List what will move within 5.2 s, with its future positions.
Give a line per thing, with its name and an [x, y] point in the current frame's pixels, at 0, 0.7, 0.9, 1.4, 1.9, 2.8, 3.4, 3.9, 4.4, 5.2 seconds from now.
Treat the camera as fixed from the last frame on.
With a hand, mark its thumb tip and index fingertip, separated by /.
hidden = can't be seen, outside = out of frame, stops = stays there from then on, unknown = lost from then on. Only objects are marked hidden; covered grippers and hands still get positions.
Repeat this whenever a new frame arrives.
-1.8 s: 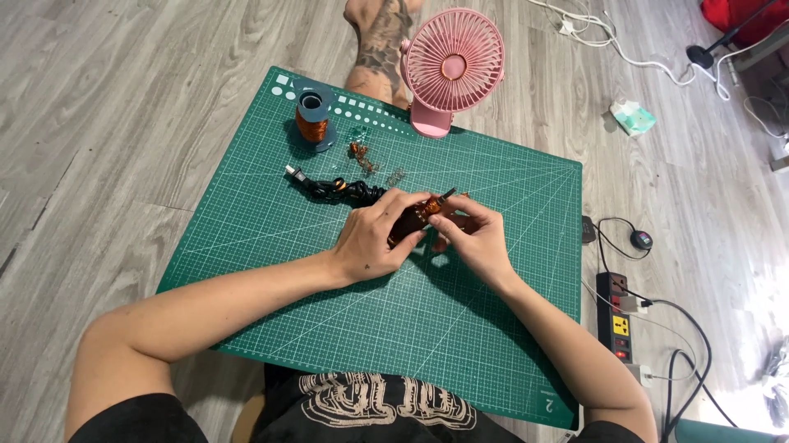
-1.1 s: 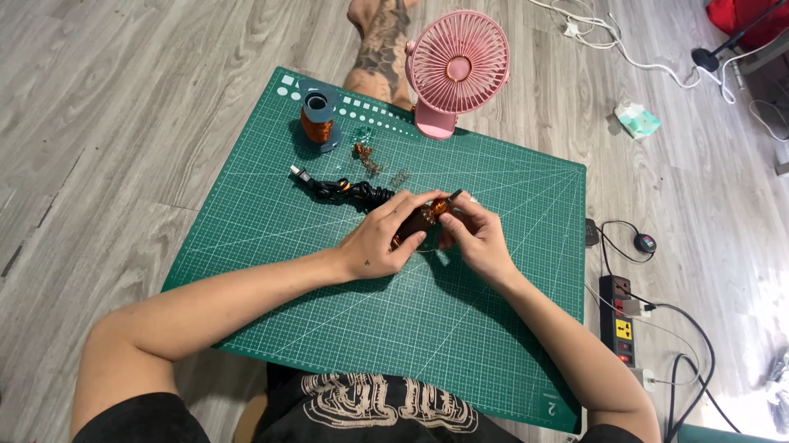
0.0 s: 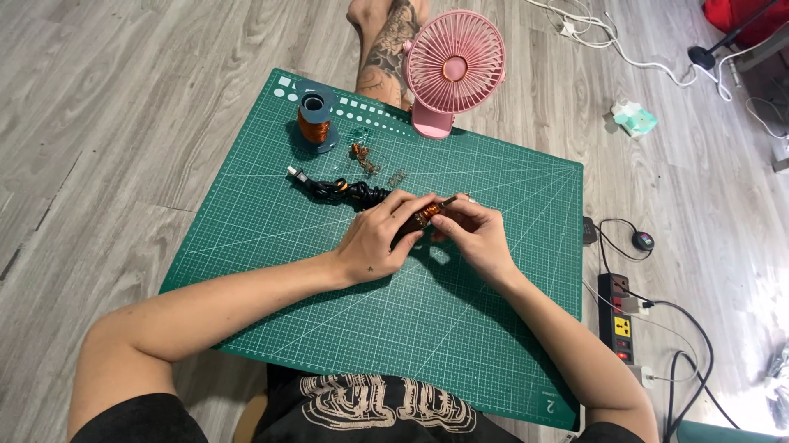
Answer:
copper-wound motor armature: [412, 224] [414, 230] [414, 239] [423, 278] [424, 283] [427, 293] [417, 280] [420, 275] [361, 149] [364, 159]
left hand: [420, 229]/[436, 196] [427, 235]/[437, 216] [427, 238]/[439, 234] [437, 310]/[442, 312] [437, 319]/[442, 323] [439, 326]/[447, 333] [434, 314]/[439, 325] [434, 301]/[442, 304] [372, 152]/[355, 121] [363, 145]/[361, 124]
right hand: [436, 218]/[435, 201] [438, 219]/[436, 214] [431, 236]/[435, 230] [416, 248]/[415, 239] [444, 219]/[435, 217] [449, 239]/[429, 218] [421, 226]/[426, 227] [471, 191]/[473, 196] [503, 209]/[508, 223] [492, 196]/[495, 229]

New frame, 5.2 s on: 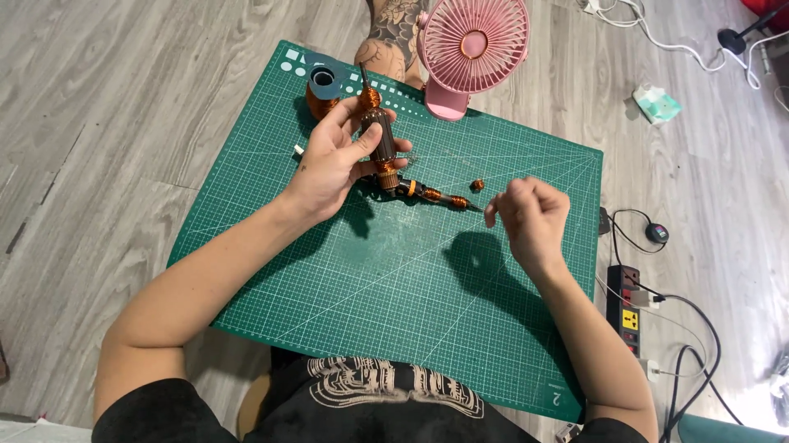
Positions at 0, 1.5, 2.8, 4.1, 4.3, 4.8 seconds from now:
copper-wound motor armature: [378, 138] [342, 104] [354, 103] [331, 88] [318, 75] [338, 95]
left hand: [379, 122]/[377, 100] [349, 97]/[326, 63] [364, 101]/[341, 66] [352, 87]/[318, 54] [324, 69]/[304, 40] [351, 96]/[334, 55]
right hand: [512, 182]/[512, 216] [491, 189]/[494, 187] [564, 188]/[556, 191] [496, 183]/[497, 198] [499, 197]/[508, 223] [533, 157]/[530, 179]

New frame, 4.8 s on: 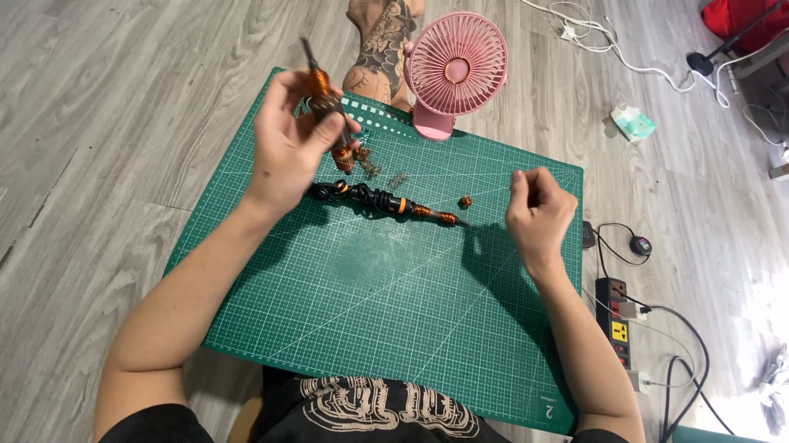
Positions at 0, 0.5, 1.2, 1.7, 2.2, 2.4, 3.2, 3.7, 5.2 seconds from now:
copper-wound motor armature: [330, 117] [336, 124] [416, 228] [412, 218] [418, 231] [419, 249] [419, 244] [414, 241] [420, 251]
left hand: [342, 118]/[326, 81] [358, 120]/[346, 86] [431, 230]/[441, 203] [427, 221]/[431, 196] [432, 237]/[441, 212] [433, 251]/[442, 231] [433, 250]/[450, 228] [430, 243]/[438, 219] [436, 254]/[449, 236]
right hand: [518, 172]/[516, 193] [544, 166]/[526, 180] [449, 230]/[461, 193] [441, 238]/[433, 231] [452, 235]/[442, 236] [467, 220]/[449, 217] [477, 211]/[461, 209] [454, 237]/[441, 242] [459, 216]/[456, 214]

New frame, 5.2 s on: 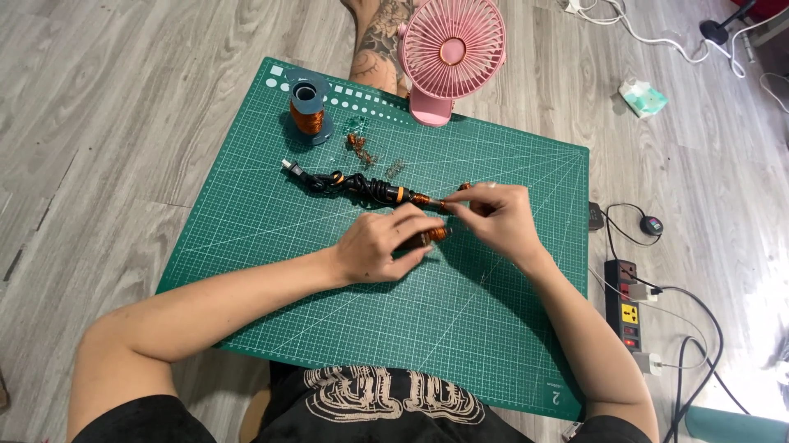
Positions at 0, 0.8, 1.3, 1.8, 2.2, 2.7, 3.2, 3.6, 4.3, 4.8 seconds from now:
copper-wound motor armature: [412, 240] [409, 239] [416, 246] [405, 221] [413, 246] [402, 218] [413, 244] [400, 213] [410, 247] [401, 210]
left hand: [428, 243]/[441, 224] [426, 242]/[441, 217] [429, 250]/[447, 234] [424, 223]/[430, 200] [428, 251]/[440, 230] [420, 220]/[424, 200] [429, 249]/[442, 225] [421, 219]/[419, 196] [427, 257]/[431, 236] [421, 214]/[425, 190]
right hand: [451, 203]/[448, 201] [441, 217]/[444, 211] [455, 212]/[451, 208] [445, 224]/[437, 218] [446, 203]/[444, 201] [441, 220]/[435, 222] [443, 211]/[444, 208] [432, 226]/[432, 223] [439, 230]/[441, 226] [429, 225]/[425, 221]

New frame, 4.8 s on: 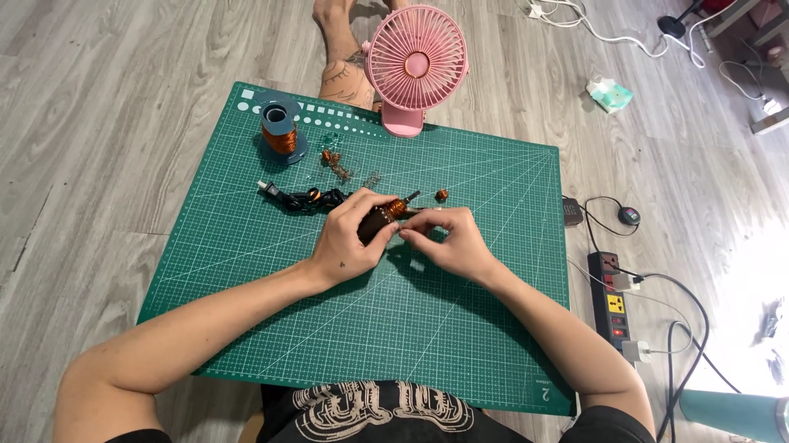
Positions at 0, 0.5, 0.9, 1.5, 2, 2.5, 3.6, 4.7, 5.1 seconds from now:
copper-wound motor armature: [376, 221] [376, 232] [375, 221] [377, 219] [385, 224] [379, 219] [373, 208] [363, 195] [356, 184]
left hand: [396, 224]/[399, 200] [403, 229]/[398, 219] [396, 220]/[389, 216] [388, 219]/[401, 211] [396, 228]/[412, 218] [394, 224]/[402, 212] [387, 217]/[377, 187] [357, 186]/[353, 168] [373, 180]/[359, 158]
right hand: [405, 234]/[401, 231] [408, 225]/[408, 223] [412, 225]/[407, 214] [413, 233]/[400, 221] [419, 229]/[409, 223] [422, 225]/[420, 224] [392, 259]/[388, 246] [402, 263]/[399, 249] [466, 226]/[474, 226]

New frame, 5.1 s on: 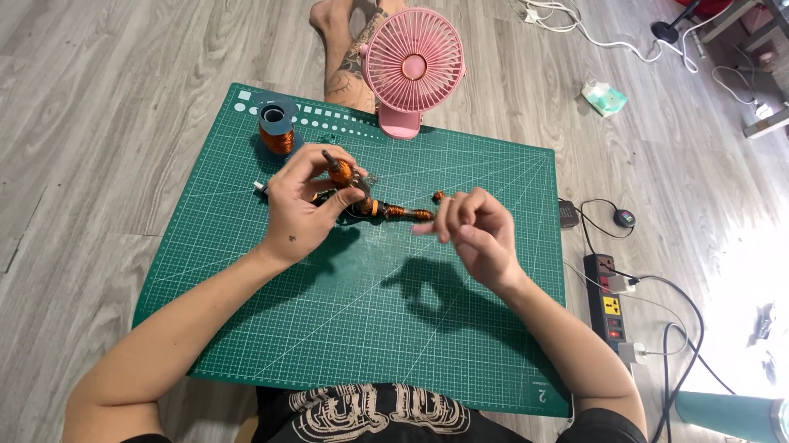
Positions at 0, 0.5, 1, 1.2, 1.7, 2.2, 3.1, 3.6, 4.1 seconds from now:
copper-wound motor armature: [353, 187] [350, 186] [353, 190] [357, 194] [365, 209] [349, 194] [326, 173] [337, 179] [344, 196]
left hand: [369, 184]/[356, 162] [338, 173]/[335, 157] [346, 185]/[342, 167] [353, 194]/[343, 169] [355, 210]/[350, 186] [357, 189]/[345, 167] [300, 151]/[308, 146] [306, 155]/[324, 152] [362, 192]/[350, 173]
right hand: [461, 229]/[470, 229] [423, 219]/[442, 225] [406, 261]/[420, 252] [397, 259]/[397, 253] [379, 266]/[375, 259] [443, 201]/[432, 198] [425, 235]/[408, 246] [397, 284]/[380, 300] [485, 223]/[471, 234]

